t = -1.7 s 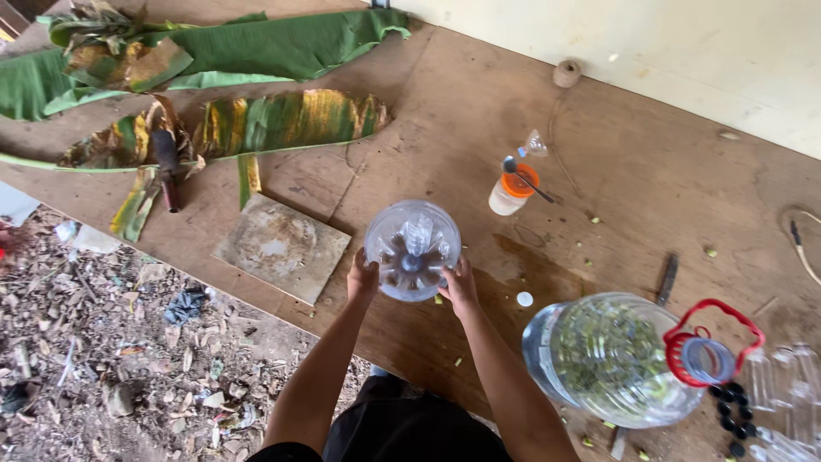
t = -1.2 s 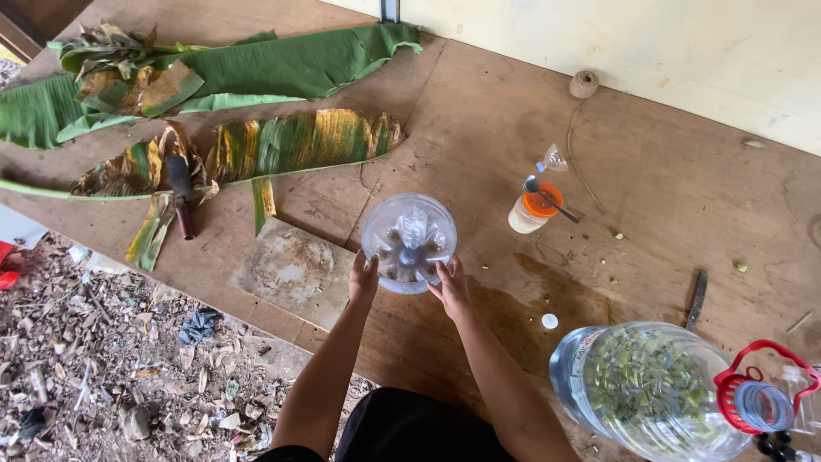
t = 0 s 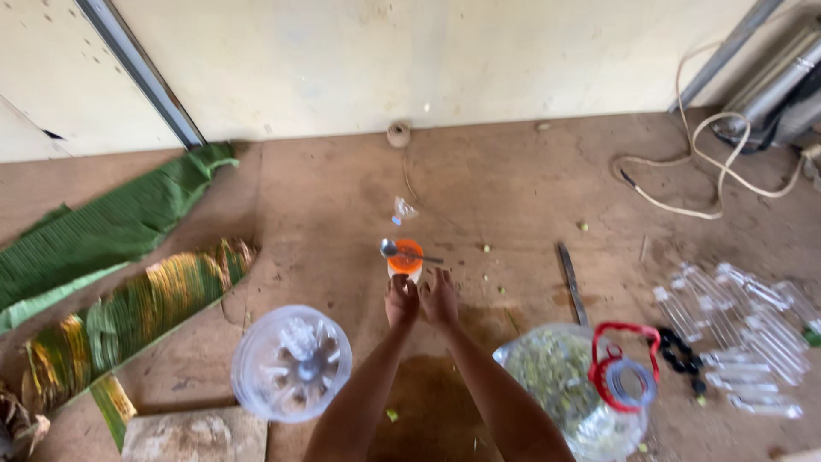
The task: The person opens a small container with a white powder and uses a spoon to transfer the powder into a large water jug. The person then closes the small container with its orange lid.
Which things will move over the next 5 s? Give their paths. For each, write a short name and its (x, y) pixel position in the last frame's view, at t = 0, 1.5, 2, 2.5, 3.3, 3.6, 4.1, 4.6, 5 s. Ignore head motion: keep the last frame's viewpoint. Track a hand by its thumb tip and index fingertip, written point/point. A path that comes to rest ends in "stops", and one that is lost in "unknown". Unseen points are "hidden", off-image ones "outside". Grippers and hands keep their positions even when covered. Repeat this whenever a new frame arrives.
small jar of white powder: (404, 272) (408, 367) (420, 388) (426, 403) (429, 403) (430, 405) (432, 405) (435, 402) (437, 397)
orange lid: (405, 254) (406, 353) (419, 376) (425, 389) (427, 391) (428, 392) (431, 388) (429, 386) (429, 380)
metal spoon: (407, 253) (406, 329) (421, 346) (431, 351) (439, 354) (442, 355) (438, 367) (437, 361) hidden
left hand: (410, 280)/(405, 275) (425, 376)/(410, 335) (423, 406)/(406, 353) (411, 417)/(421, 355) (414, 421)/(421, 361) (417, 422)/(420, 360) (438, 416)/(423, 363) (434, 412)/(423, 357) (433, 407)/(426, 355)
right hand: (426, 285)/(432, 269) (415, 345)/(415, 330) (427, 361)/(421, 353) (431, 361)/(420, 372) (440, 362)/(425, 377) (442, 362)/(426, 382) (438, 365)/(428, 378) (427, 354)/(426, 379) (424, 352)/(422, 380)

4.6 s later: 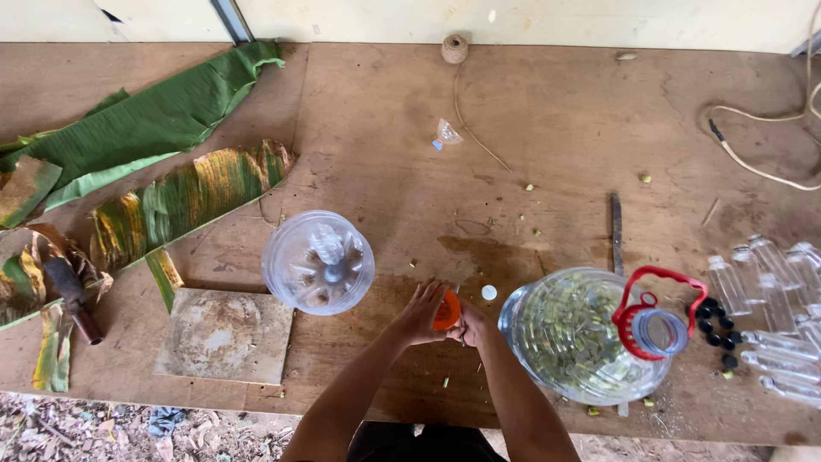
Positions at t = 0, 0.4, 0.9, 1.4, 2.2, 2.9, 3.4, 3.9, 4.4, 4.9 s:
small jar of white powder: (450, 327) (453, 323) (453, 326) (451, 311) (450, 300) (448, 303) (454, 288) (452, 276) (464, 274) (472, 278)
orange lid: (446, 311) (447, 307) (447, 308) (435, 278) (407, 314) stops
metal spoon: (458, 290) hidden hidden hidden (484, 304) (457, 302) (465, 291) (457, 303) (474, 298) (486, 303)
left hand: (447, 335)/(445, 284) (447, 331)/(448, 282) (453, 332)/(441, 282) (453, 283)/(417, 266) (405, 302)/(387, 307) (444, 313)/(436, 306) (453, 306)/(437, 282) (454, 313)/(424, 281) (469, 303)/(430, 280) (476, 304)/(438, 283)
right hand: (449, 283)/(444, 304) (447, 280)/(441, 305) (449, 287)/(435, 300) (461, 291)/(439, 296) (475, 319)/(471, 317) (474, 325)/(474, 321) (470, 315)/(471, 305) (464, 307)/(462, 302) (488, 307)/(485, 299) (501, 314)/(496, 306)

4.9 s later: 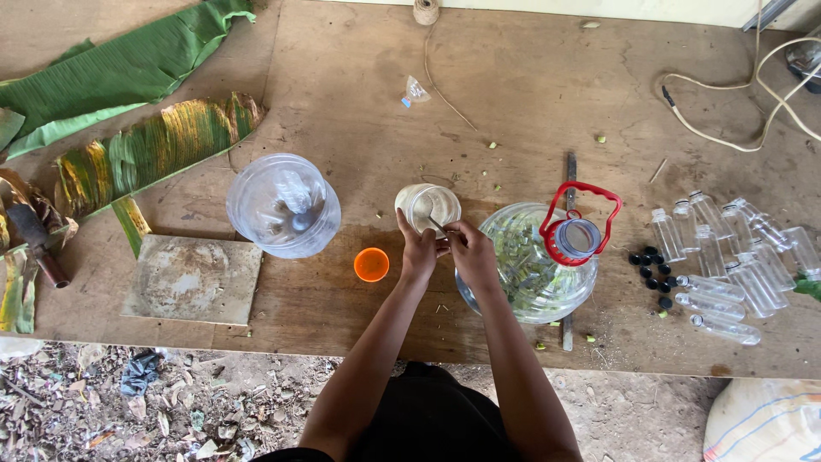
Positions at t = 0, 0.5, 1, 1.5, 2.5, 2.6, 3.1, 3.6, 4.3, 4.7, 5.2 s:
small jar of white powder: (428, 209) (433, 215) (435, 229) (492, 229) (530, 215) stops
metal spoon: (436, 223) (437, 234) (433, 237) (496, 240) (623, 231) (631, 232) (623, 239) (614, 246) stops
left hand: (431, 232)/(398, 216) (434, 239)/(401, 222) (429, 248)/(407, 223) (480, 249)/(458, 212) (521, 230)/(518, 211) (515, 230)/(517, 215) (514, 232)/(516, 216) (513, 231)/(518, 217) (515, 232)/(511, 203) stops
right hand: (449, 232)/(446, 227) (450, 242)/(447, 239) (453, 256)/(450, 250) (520, 272)/(514, 263) (662, 275)/(653, 267) (673, 278)/(661, 269) (656, 279)/(648, 270) (639, 281)/(632, 274) (628, 280)/(627, 271) stops

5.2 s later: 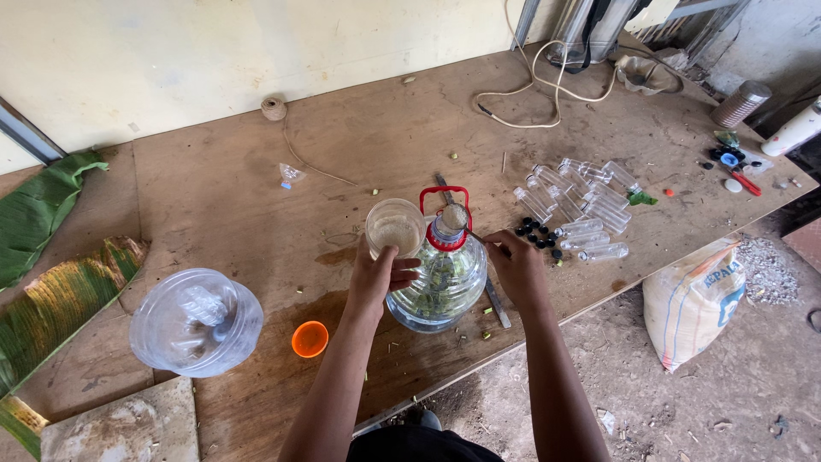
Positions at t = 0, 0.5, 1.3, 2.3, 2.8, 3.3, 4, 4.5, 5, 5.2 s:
metal spoon: (467, 228) (466, 231) (467, 230) (465, 231) (466, 229) (466, 227) (464, 222) (426, 233) (402, 243) (407, 245)
left hand: (392, 248)/(382, 229) (391, 247)/(383, 230) (391, 249)/(381, 231) (391, 249)/(379, 230) (393, 248)/(382, 232) (392, 249)/(381, 232) (392, 250)/(367, 229) (400, 255)/(367, 235) (407, 260)/(364, 238) (409, 258)/(366, 236)
right hand: (488, 245)/(486, 239) (489, 247)/(486, 242) (487, 248)/(486, 243) (486, 247)/(484, 241) (484, 244)/(483, 240) (486, 244)/(483, 242) (493, 248)/(484, 237) (449, 246)/(445, 245) (418, 250)/(419, 244) (423, 248)/(423, 242)

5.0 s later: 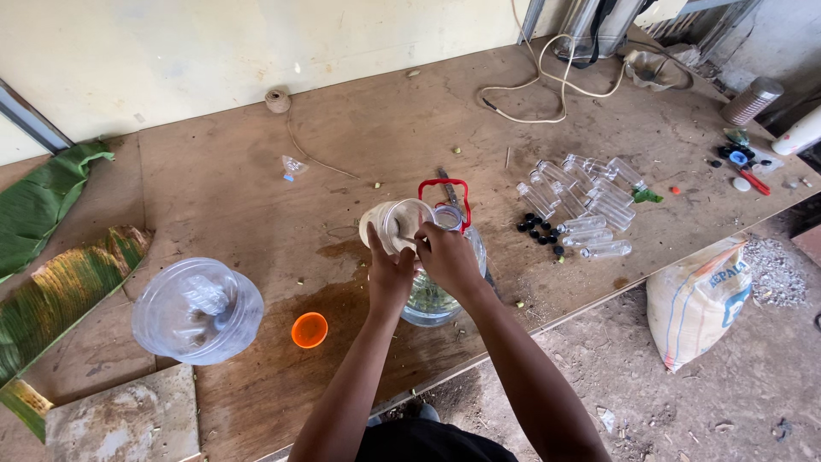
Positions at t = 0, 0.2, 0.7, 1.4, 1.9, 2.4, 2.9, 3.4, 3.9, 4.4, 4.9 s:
metal spoon: (403, 235) (408, 237) (410, 234) (408, 229) (408, 228) (412, 227) (440, 222) (459, 221) (465, 226) stops
right hand: (418, 242)/(419, 237) (423, 240)/(423, 234) (432, 239)/(431, 237) (437, 243)/(432, 243) (437, 243)/(432, 243) (445, 244)/(439, 244) (474, 241)/(467, 241) (486, 243)/(481, 241) (491, 249)/(489, 248) stops

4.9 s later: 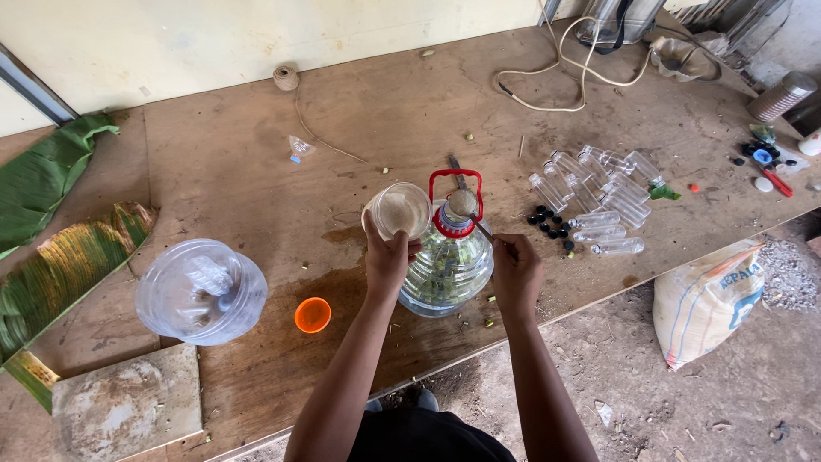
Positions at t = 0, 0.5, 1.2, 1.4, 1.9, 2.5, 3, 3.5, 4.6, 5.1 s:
metal spoon: (473, 219) (473, 219) (474, 218) (475, 218) (477, 217) (478, 216) (478, 212) (475, 214) (415, 227) (397, 233)
left hand: (401, 232)/(363, 213) (401, 233)/(364, 214) (401, 236)/(363, 215) (400, 237)/(364, 216) (398, 237)/(362, 217) (397, 239)/(361, 218) (397, 238)/(361, 218) (395, 238)/(359, 217) (396, 246)/(359, 223) (393, 248)/(355, 220)
right hand: (498, 242)/(496, 240) (498, 242)/(495, 239) (499, 241)/(496, 240) (500, 240)/(497, 239) (500, 239)/(498, 237) (501, 236)/(499, 235) (501, 234)/(496, 234) (497, 237)/(493, 238) (437, 246)/(439, 245) (414, 246)/(413, 247)

